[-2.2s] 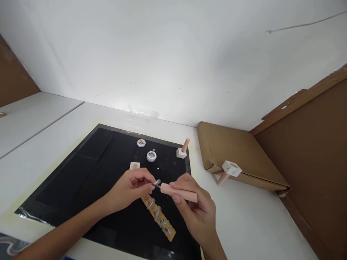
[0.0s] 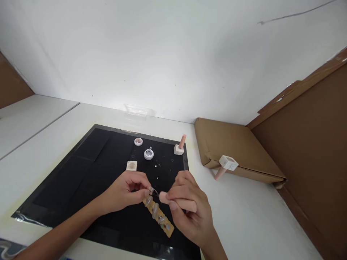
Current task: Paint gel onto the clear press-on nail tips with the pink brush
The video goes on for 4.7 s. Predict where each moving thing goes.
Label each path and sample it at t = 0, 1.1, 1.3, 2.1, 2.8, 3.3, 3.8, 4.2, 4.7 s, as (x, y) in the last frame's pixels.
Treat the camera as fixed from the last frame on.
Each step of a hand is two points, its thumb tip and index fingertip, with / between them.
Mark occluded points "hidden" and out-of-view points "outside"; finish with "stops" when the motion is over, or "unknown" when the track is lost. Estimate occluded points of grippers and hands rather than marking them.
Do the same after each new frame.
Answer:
pink gel brush cap: (178, 201) (181, 202) (185, 191) (189, 190) (182, 203) (200, 196) (201, 206) (180, 198) (170, 188)
clear press-on nail tip: (153, 191) (155, 197) (155, 197) (154, 195) (154, 189) (150, 180) (145, 180) (146, 184) (146, 184)
left hand: (154, 192)/(150, 198) (148, 193)/(154, 198) (147, 193)/(156, 198) (147, 189)/(154, 195) (154, 191)/(153, 197) (150, 181)/(152, 186) (148, 182)/(148, 183) (148, 191)/(145, 189) (149, 193)/(146, 189)
right hand: (170, 194)/(167, 199) (174, 192)/(172, 200) (177, 185)/(175, 197) (179, 186)/(178, 198) (179, 194)/(177, 200) (195, 190)/(192, 198) (200, 211)/(190, 204) (182, 203)/(170, 193) (169, 188)/(161, 180)

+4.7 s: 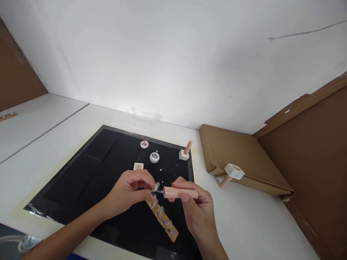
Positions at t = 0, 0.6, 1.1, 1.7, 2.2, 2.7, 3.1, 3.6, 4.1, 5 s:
pink gel brush cap: (180, 193) (178, 192) (177, 195) (196, 196) (192, 206) (193, 206) (190, 197) (187, 200) (192, 202) (184, 190)
clear press-on nail tip: (156, 188) (155, 189) (153, 189) (154, 189) (156, 194) (156, 198) (157, 198) (158, 193) (157, 188) (158, 179)
left hand: (158, 196)/(156, 193) (158, 195)/(155, 193) (156, 194)/(155, 191) (155, 191)/(158, 190) (156, 193)/(160, 196) (157, 194)/(161, 199) (159, 193)/(161, 199) (158, 192)/(161, 197) (162, 194)/(157, 197) (158, 186)/(158, 183)
right hand: (179, 193)/(171, 185) (175, 190)/(170, 182) (173, 195)/(170, 189) (190, 194)/(186, 189) (185, 200)/(181, 199) (185, 198)/(182, 199) (184, 195)/(181, 197) (182, 195)/(180, 197) (184, 195)/(181, 197) (182, 190)/(178, 184)

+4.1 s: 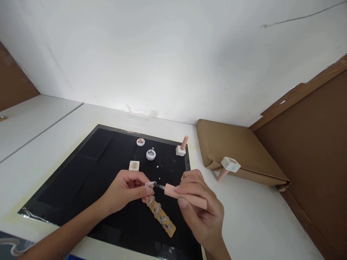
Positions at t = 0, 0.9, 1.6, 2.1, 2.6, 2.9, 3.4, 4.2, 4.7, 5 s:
pink gel brush cap: (185, 196) (177, 185) (168, 186) (167, 186) (167, 187) (167, 187) (166, 187) (168, 194) (185, 196) (174, 201)
clear press-on nail tip: (151, 184) (152, 175) (148, 178) (148, 178) (148, 178) (148, 178) (149, 179) (150, 182) (150, 180) (150, 179)
left hand: (156, 190)/(152, 193) (153, 182)/(153, 179) (150, 183)/(149, 181) (150, 182)/(150, 181) (150, 184)/(149, 182) (152, 184)/(149, 183) (151, 185)/(149, 184) (152, 187)/(150, 187) (150, 181)/(150, 182) (150, 181)/(152, 182)
right hand: (178, 190)/(174, 192) (175, 185)/(171, 179) (164, 185)/(161, 184) (164, 187)/(159, 180) (165, 189)/(159, 186) (166, 189)/(158, 188) (169, 187)/(159, 196) (165, 194)/(152, 200) (177, 192)/(171, 190) (171, 196)/(161, 194)

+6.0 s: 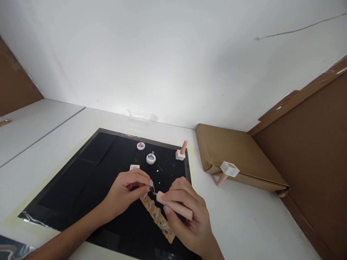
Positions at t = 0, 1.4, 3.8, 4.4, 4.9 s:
pink gel brush cap: (174, 205) (212, 230) hidden outside outside
clear press-on nail tip: (152, 186) (165, 250) hidden hidden hidden
wooden nail tip holder strip: (158, 217) (158, 217) outside hidden hidden
left hand: (151, 186)/(153, 189) (159, 248)/(166, 249) unknown
right hand: (170, 201)/(163, 201) (205, 225)/(194, 212) outside unknown

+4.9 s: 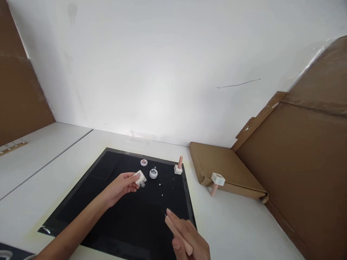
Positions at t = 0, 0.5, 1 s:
pink gel brush cap: (178, 235) (159, 219) (161, 211)
white square gel bottle with purple label: (140, 178) (142, 185) (143, 191)
left hand: (141, 174)/(144, 182) (142, 177)/(145, 188) (146, 191)/(150, 186)
right hand: (170, 234)/(164, 209) (160, 215)/(155, 218) (161, 210)/(158, 213)

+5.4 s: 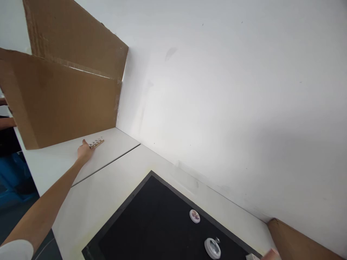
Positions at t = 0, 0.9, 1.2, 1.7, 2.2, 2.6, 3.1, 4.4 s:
wooden nail tip holder strip: (94, 145) outside outside outside stops
left hand: (96, 145)/(93, 143) outside outside outside outside outside outside outside

